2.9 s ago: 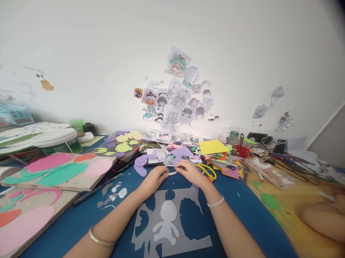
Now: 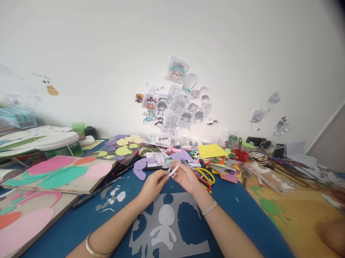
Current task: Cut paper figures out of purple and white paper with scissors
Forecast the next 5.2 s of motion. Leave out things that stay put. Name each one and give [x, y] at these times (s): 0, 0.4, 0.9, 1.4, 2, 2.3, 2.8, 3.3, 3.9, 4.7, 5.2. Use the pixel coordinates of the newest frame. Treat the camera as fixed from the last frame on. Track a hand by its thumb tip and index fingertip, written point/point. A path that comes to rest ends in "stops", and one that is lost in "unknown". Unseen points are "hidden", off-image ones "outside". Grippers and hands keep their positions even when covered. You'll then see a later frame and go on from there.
white tape roll: [172, 171] [169, 172] [168, 171] [163, 168] [165, 166] [165, 164] [163, 165] [164, 165] [165, 165] [163, 167] [165, 172]
left hand: [169, 176]/[172, 176] [166, 176]/[168, 178] [162, 173]/[166, 173] [166, 182]/[168, 161] [162, 177]/[170, 164] [161, 176]/[169, 174] [162, 177]/[169, 174] [164, 179]/[171, 177] [162, 180]/[170, 177] [165, 179]/[171, 176] [169, 175]/[167, 180]
right hand: [178, 161]/[174, 161] [175, 166]/[176, 161] [175, 176]/[172, 177] [171, 170]/[169, 174] [171, 176]/[170, 173] [172, 170]/[173, 165] [173, 168]/[173, 167] [174, 168]/[174, 170] [172, 168]/[172, 169] [173, 166]/[173, 170] [182, 160]/[181, 165]

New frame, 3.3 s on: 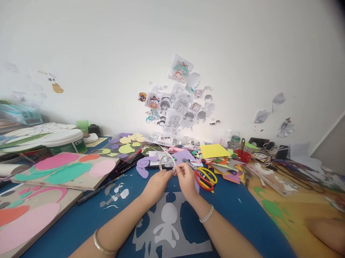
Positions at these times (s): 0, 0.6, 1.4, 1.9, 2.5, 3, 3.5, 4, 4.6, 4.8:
white tape roll: [168, 163] [168, 164] [167, 165] [168, 170] [168, 169] [173, 183] [177, 182] stops
short white tape strip: hidden hidden hidden hidden [175, 165] [192, 163] [194, 160] stops
left hand: [167, 178]/[174, 175] [165, 178]/[173, 175] [168, 177]/[174, 175] [172, 174]/[170, 179] [171, 171]/[173, 176] [176, 187]/[179, 182] [167, 252]/[181, 208] [166, 237]/[176, 223] [169, 231]/[177, 238] [174, 215]/[175, 225]
right hand: [177, 167]/[177, 169] [175, 167]/[175, 168] [176, 165]/[176, 169] [186, 160]/[184, 164] [182, 164]/[183, 166] [201, 156]/[199, 155] stops

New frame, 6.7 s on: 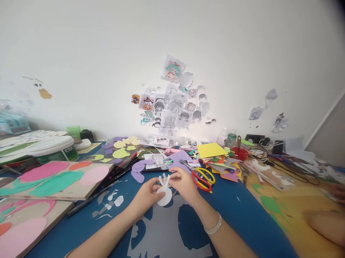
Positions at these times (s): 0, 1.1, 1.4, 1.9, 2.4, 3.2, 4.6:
white paper doll cutout: [164, 190] [168, 181] [162, 173] [157, 179] [157, 179] [157, 176] [161, 171]
left hand: [168, 192]/[165, 182] [168, 186]/[165, 198] [163, 179]/[163, 191] [163, 181]/[162, 192] [162, 184]/[161, 195] [163, 184]/[162, 195] [162, 182]/[162, 190]
right hand: [171, 182]/[168, 171] [174, 173]/[174, 168] [164, 181]/[162, 184] [164, 181]/[160, 186] [165, 183]/[160, 186] [168, 183]/[163, 185] [169, 182]/[166, 186]

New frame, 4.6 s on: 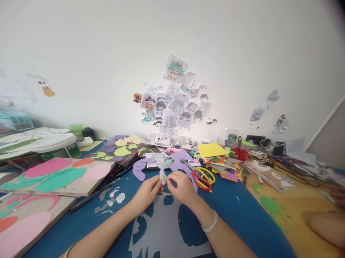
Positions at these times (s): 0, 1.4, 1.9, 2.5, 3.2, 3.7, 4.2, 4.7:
white paper doll cutout: [162, 170] [159, 177] [159, 178] [159, 177] [157, 176] [159, 177] [158, 177] [161, 176]

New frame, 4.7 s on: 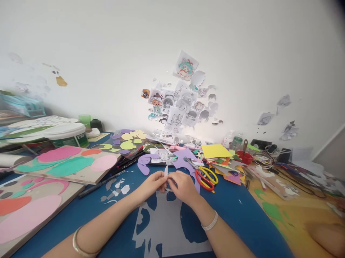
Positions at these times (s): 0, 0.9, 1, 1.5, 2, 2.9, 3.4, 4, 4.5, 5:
white paper doll cutout: [166, 172] [167, 178] [168, 180] [167, 181] [168, 180] [163, 162] [165, 163] stops
short white tape strip: hidden hidden hidden hidden hidden [193, 169] [178, 170] [176, 170] [170, 171] [169, 170]
left hand: [169, 175]/[166, 183] [167, 176]/[165, 184] [167, 176]/[166, 184] [167, 178]/[168, 185] [168, 177]/[167, 184] [153, 162]/[155, 165] [155, 163]/[157, 167] [158, 166]/[158, 170] stops
right hand: [170, 179]/[167, 183] [171, 176]/[167, 177] [171, 176]/[167, 177] [171, 176]/[166, 182] [173, 175]/[168, 180] [197, 160]/[195, 166] [174, 167]/[171, 165] [176, 169]/[174, 168] [171, 172]/[170, 172] [173, 172]/[169, 174]

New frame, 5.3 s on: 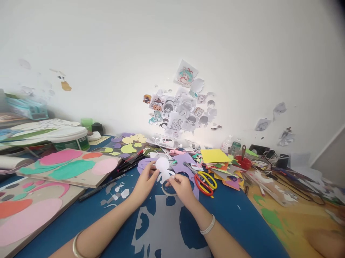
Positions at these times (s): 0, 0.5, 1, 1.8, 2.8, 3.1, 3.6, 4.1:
white paper doll cutout: [164, 171] [162, 168] [170, 214] [165, 224] stops
short white tape strip: [169, 181] [169, 179] [184, 181] stops
left hand: [158, 168]/[158, 164] [159, 173]/[157, 181] [165, 206]/[159, 215] [154, 237]/[164, 221] [155, 244]/[170, 228] [149, 246]/[166, 227] [146, 253]/[165, 234] outside/[172, 226]
right hand: [171, 177]/[166, 183] [173, 181]/[168, 182] [173, 201]/[173, 190] [170, 213]/[166, 201] [172, 213]/[166, 205] [173, 225]/[164, 213] [174, 254]/[161, 233] [176, 254]/[162, 240]

